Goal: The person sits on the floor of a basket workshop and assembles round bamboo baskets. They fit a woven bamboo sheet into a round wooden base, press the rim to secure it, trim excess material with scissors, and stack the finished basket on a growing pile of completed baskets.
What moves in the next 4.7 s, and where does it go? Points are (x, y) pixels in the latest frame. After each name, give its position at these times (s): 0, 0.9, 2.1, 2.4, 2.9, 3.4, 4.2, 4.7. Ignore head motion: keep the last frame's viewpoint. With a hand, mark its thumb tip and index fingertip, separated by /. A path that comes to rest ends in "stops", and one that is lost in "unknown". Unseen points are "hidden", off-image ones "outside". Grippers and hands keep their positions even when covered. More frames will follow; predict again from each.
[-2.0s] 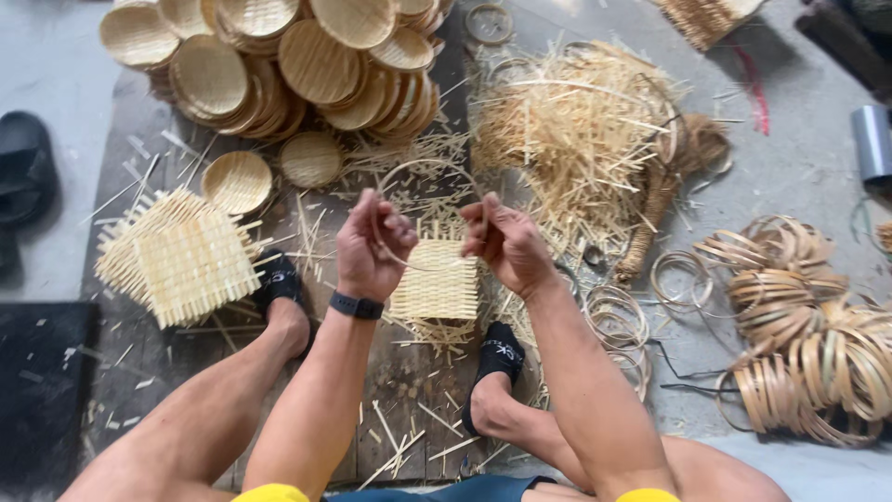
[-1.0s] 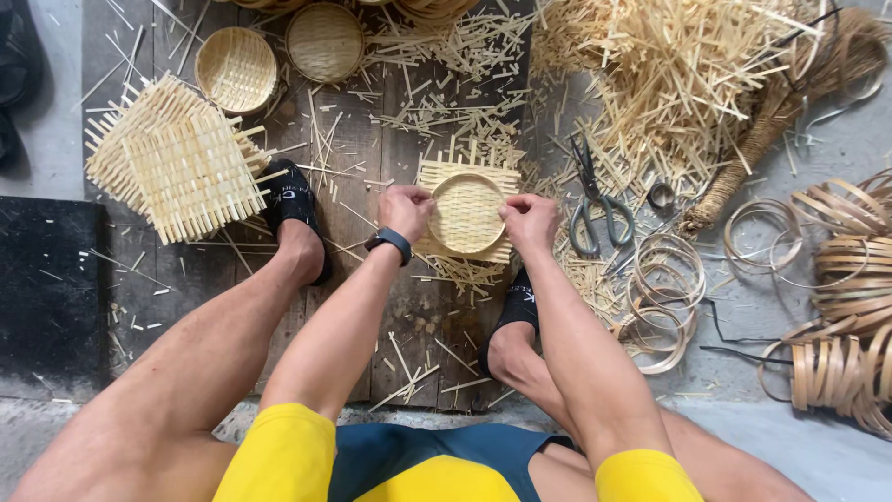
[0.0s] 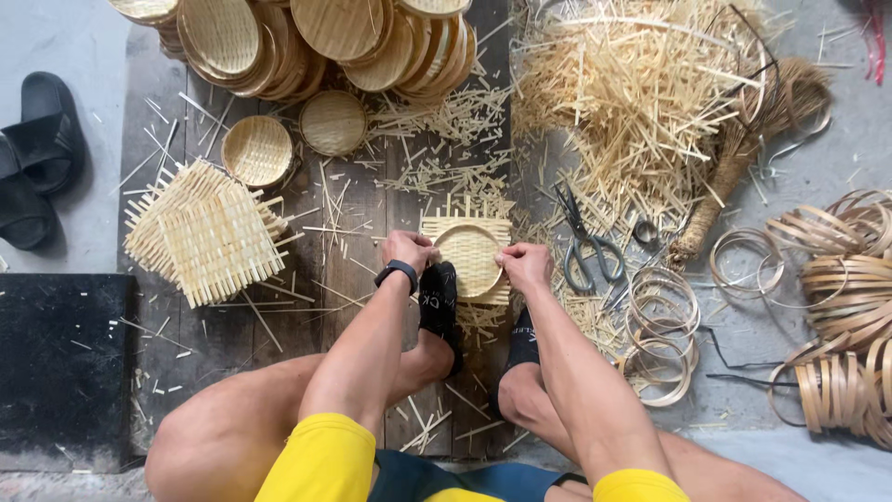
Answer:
thin bamboo ring: (467, 261) (467, 249) (469, 239) (469, 222) (484, 256) (495, 239) (504, 220) (501, 221)
woven bamboo sheet: (467, 258) (473, 247) (472, 245) (472, 234) (484, 247) (485, 244) (492, 232) (491, 234)
round wooden mold with block handle: hidden hidden hidden hidden (485, 267) (497, 239) (504, 220) (503, 222)
large metal scissors: (585, 243) (585, 243) (585, 243) (585, 243) (585, 243) (583, 230) (551, 270) (536, 255)
left hand: (439, 248)/(431, 244) (476, 227)/(477, 211) (472, 199)/(471, 202) (476, 178)/(470, 186) (475, 233)/(478, 216) (513, 260)/(498, 217) (514, 242)/(495, 203) (509, 245)/(501, 207)
right hand: (493, 252)/(501, 246) (455, 271)/(455, 292) (490, 219)/(498, 224) (483, 194)/(489, 204) (606, 232)/(631, 216) (591, 251)/(617, 230) (564, 256)/(586, 243) (563, 236)/(577, 231)

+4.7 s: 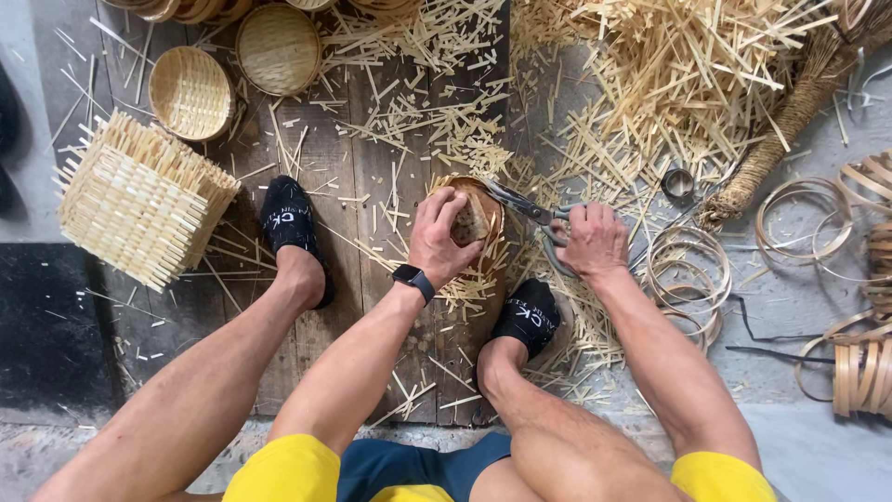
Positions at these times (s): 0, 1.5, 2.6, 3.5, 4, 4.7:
large metal scissors: (541, 218) (524, 210) (533, 217) (541, 209) (528, 216) (588, 195)
left hand: (477, 245)/(465, 196) (447, 242)/(482, 215) (466, 244)/(444, 192) (454, 247)/(486, 214) (477, 265)/(489, 227) (442, 193)/(427, 183)
right hand: (556, 226)/(576, 221) (550, 223)/(565, 212) (548, 227)/(569, 216) (544, 228)/(573, 213) (545, 233)/(564, 217) (570, 224)/(606, 203)

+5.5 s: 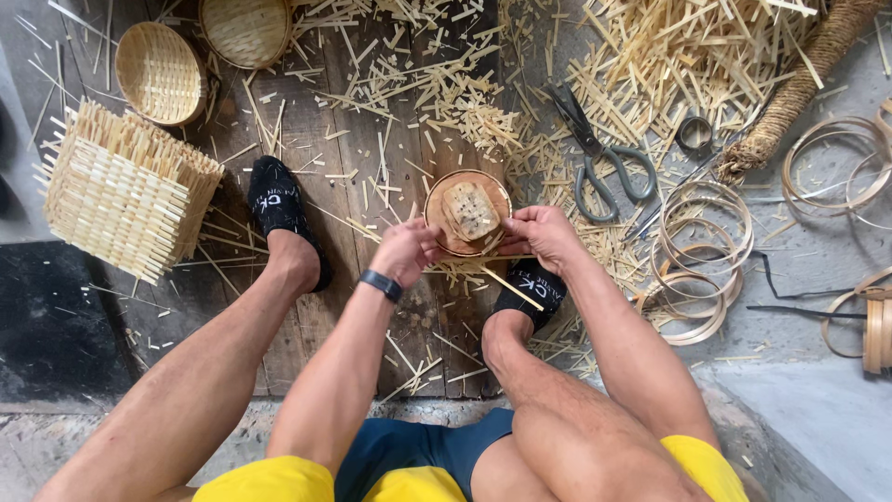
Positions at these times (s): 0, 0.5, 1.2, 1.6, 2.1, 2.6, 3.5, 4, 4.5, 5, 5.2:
thin bamboo ring: (467, 212) (462, 218) (432, 193) outside hidden hidden hidden hidden hidden hidden hidden
woven bamboo sheet: hidden hidden (432, 193) outside hidden hidden hidden hidden hidden hidden hidden
round wooden mold with block handle: (468, 213) (462, 221) (470, 223) (509, 226) (451, 219) (416, 207) (420, 215) hidden hidden hidden hidden
woven bamboo sheet: (114, 209) (114, 209) (114, 209) (114, 209) (114, 209) (114, 209) (208, 86) (443, 204) (435, 217) stops
thin bamboo ring: hidden hidden hidden hidden hidden hidden hidden hidden hidden (730, 216) (575, 250)
left hand: (434, 217)/(433, 210) (433, 225)/(438, 212) (407, 138)/(422, 152) outside (441, 180)/(452, 199) (173, 163)/(129, 112) (52, 86)/(63, 90) (398, 208)/(387, 197) (395, 217)/(373, 197) (404, 197)/(393, 183) (495, 218)/(512, 210)
right hand: (501, 215)/(500, 217) (502, 221)/(494, 234) (485, 231)/(481, 222) (536, 231)/(512, 205) (512, 202)/(469, 201) (456, 210)/(453, 196) (511, 196)/(490, 185) (477, 204)/(486, 195) (527, 202)/(542, 188) (685, 245)/(686, 247) (571, 328)/(574, 318)

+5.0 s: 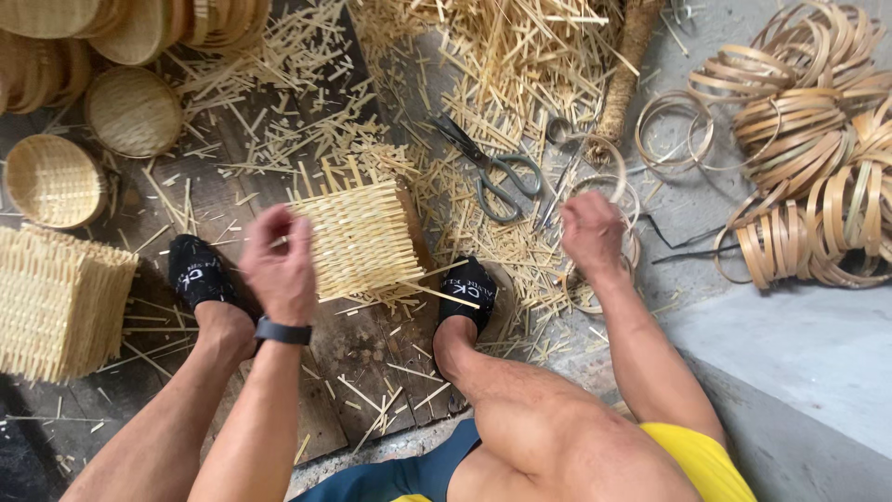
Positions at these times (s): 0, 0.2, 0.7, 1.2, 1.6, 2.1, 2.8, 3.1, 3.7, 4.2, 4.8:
thin bamboo ring: (585, 174) (449, 219) (366, 411) (262, 333) (284, 327) (301, 273) (343, 254) (343, 262) (330, 259) (325, 258) (332, 251)
left hand: (305, 218)/(291, 209) (376, 209)/(392, 201) (276, 277)/(328, 337) (149, 272)/(224, 284) (211, 270)/(225, 302) (231, 255)/(231, 254) (299, 253)/(295, 249) (303, 261)/(296, 256) (293, 259)/(283, 255) (283, 245)/(276, 240) (319, 206)/(320, 204)
right hand: (562, 207)/(564, 209) (468, 286)/(466, 275) (325, 362)/(317, 357) (229, 272)/(240, 271) (293, 250)/(341, 279) (341, 246)/(345, 235) (376, 234)/(376, 226) (376, 243)/(377, 237) (354, 244)/(355, 233) (349, 229)/(357, 237) (335, 268)/(345, 285)

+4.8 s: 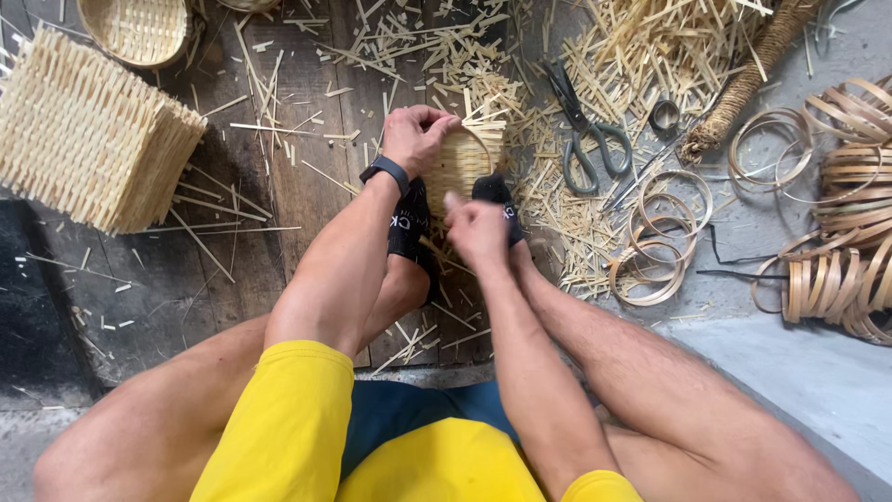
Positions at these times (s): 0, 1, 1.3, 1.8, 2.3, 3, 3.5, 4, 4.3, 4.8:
round wooden mold with block handle: hidden (472, 172) (487, 147) (493, 139) (483, 141) (490, 153) (485, 145) stops
large metal scissors: (583, 130) (583, 130) (601, 125) (591, 147) (565, 176) (538, 150) (545, 150) (556, 138) (537, 141) (534, 142)
woven bamboo sheet: (459, 165) (461, 156) (467, 142) (477, 144) (472, 145) (475, 156) (468, 152) (469, 154) (461, 153) (461, 153)
thin bamboo ring: (454, 167) (472, 172) (486, 147) (493, 138) (483, 140) (488, 152) (485, 145) stops
left hand: (457, 116)/(453, 114) (461, 225)/(469, 224) (523, 162)/(479, 116) (497, 174)/(525, 127) (492, 171)/(489, 127) (485, 184)/(501, 141) (478, 169)/(481, 119) (466, 168)/(494, 127) (471, 175)/(498, 136) (478, 181)/(503, 137)
right hand: (457, 185)/(457, 206) (660, 182)/(671, 171) (606, 168)/(637, 136) (575, 171)/(586, 187) (550, 192)/(576, 201) (570, 159)/(579, 151) (573, 156)/(582, 147) (564, 153)/(593, 144) (573, 137)/(578, 143) (546, 165)/(575, 137)

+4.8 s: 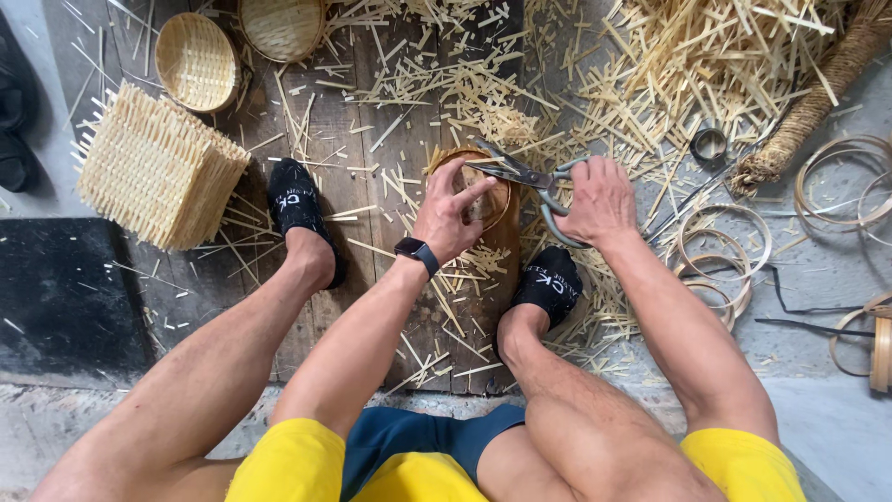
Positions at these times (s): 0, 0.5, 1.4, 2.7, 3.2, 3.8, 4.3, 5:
round wooden mold with block handle: (471, 191) (475, 193) (470, 197) (495, 207) (491, 204) (479, 217) (476, 205) (496, 207)
large metal scissors: (539, 181) (553, 193) (563, 183) (613, 157) stops
thin bamboo ring: (471, 191) (475, 193) (469, 196) (495, 207) (491, 207) (479, 218) (474, 207) hidden
left hand: (471, 223)/(494, 181) (483, 229)/(491, 181) (466, 225)/(485, 184) (492, 171)/(480, 160) (458, 152)/(465, 162) (452, 202)/(458, 202) (456, 215)/(462, 218) (484, 171)/(494, 171)
right hand: (550, 206)/(582, 178) (578, 204)/(594, 206) (563, 200)/(596, 187) (516, 182)/(521, 182) (526, 199)/(522, 202) (512, 219)/(512, 221) (502, 221)/(497, 227) (500, 208)/(496, 202)

